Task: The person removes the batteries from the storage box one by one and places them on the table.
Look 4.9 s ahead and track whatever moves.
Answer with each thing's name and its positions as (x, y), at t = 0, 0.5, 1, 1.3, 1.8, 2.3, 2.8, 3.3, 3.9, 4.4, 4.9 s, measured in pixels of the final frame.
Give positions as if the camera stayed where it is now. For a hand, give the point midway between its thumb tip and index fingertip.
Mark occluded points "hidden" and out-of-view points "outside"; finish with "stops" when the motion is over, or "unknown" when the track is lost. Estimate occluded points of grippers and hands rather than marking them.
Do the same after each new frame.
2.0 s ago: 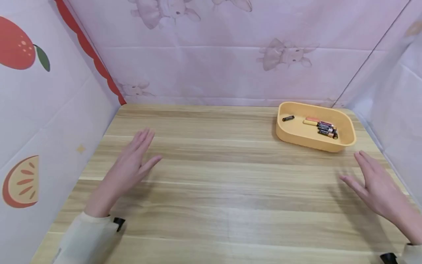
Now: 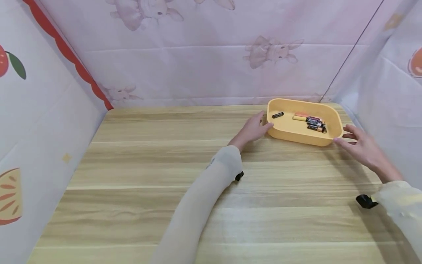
yellow plastic storage box: (305, 122) (305, 122) (302, 124) (298, 126) (291, 130) (280, 135) (266, 140) (250, 146) (233, 155) (220, 164) (207, 170)
left hand: (265, 117) (268, 118) (266, 119) (262, 121) (254, 127) (242, 133) (227, 141) (213, 148) (194, 162) (180, 173) (166, 180)
right hand: (335, 131) (330, 133) (330, 134) (327, 137) (321, 142) (311, 147) (297, 153) (282, 158) (265, 166) (253, 174) (242, 179)

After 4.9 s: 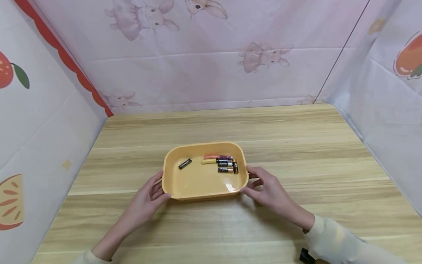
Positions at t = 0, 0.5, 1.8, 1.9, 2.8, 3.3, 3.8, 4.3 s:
yellow plastic storage box: (205, 172) (195, 177) (192, 181) stops
black and copper battery: (226, 170) (226, 170) (226, 170) (226, 170) (213, 177) (209, 179) (206, 170) (213, 139)
left hand: (165, 182) (155, 188) (153, 192) (153, 192) stops
right hand: (238, 179) (231, 186) (215, 172) (213, 173) (212, 178) (212, 179) (206, 175) (225, 144)

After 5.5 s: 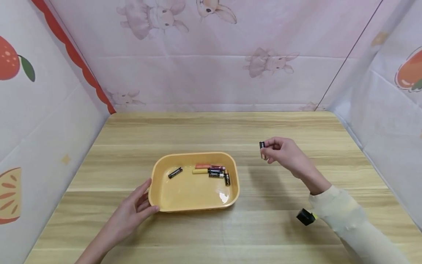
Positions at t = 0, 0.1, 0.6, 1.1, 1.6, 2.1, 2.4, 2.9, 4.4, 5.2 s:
black and copper battery: (262, 150) (261, 152) (250, 166) stops
right hand: (258, 150) (257, 154) (247, 168) (246, 170) (247, 169) (248, 169) (249, 168) (245, 151) (213, 176) (214, 177)

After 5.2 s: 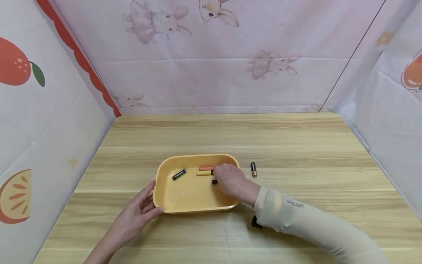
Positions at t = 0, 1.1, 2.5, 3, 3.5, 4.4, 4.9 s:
black and silver battery: (216, 182) (224, 153) (266, 135) (269, 142) (269, 150) (262, 166) (260, 169)
right hand: (218, 179) (221, 158) (262, 137) (265, 144) (265, 151) (257, 168) (256, 169)

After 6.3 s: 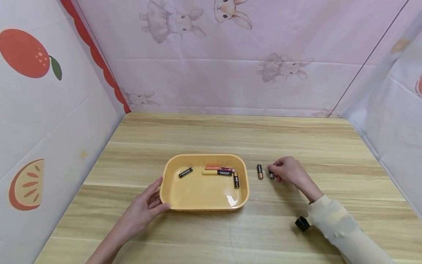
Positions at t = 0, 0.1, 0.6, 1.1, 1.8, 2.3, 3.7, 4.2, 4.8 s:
yellow battery: (210, 172) (210, 172) (210, 172) (210, 172) (210, 172) (210, 172) hidden (209, 172) (223, 147)
right hand: (265, 169) (266, 169) (269, 169) (255, 148) (212, 162) (205, 172) (207, 173) (210, 175) (220, 151)

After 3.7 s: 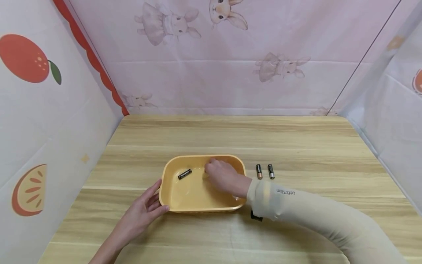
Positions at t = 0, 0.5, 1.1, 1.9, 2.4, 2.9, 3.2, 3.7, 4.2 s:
yellow battery: hidden (207, 173) (220, 148) (253, 126) (268, 122) (281, 127) (284, 139) (283, 162) (279, 171)
right hand: (206, 174) (209, 177) (218, 152) (247, 129) (261, 124) (276, 130) (278, 141) (277, 161) (273, 171)

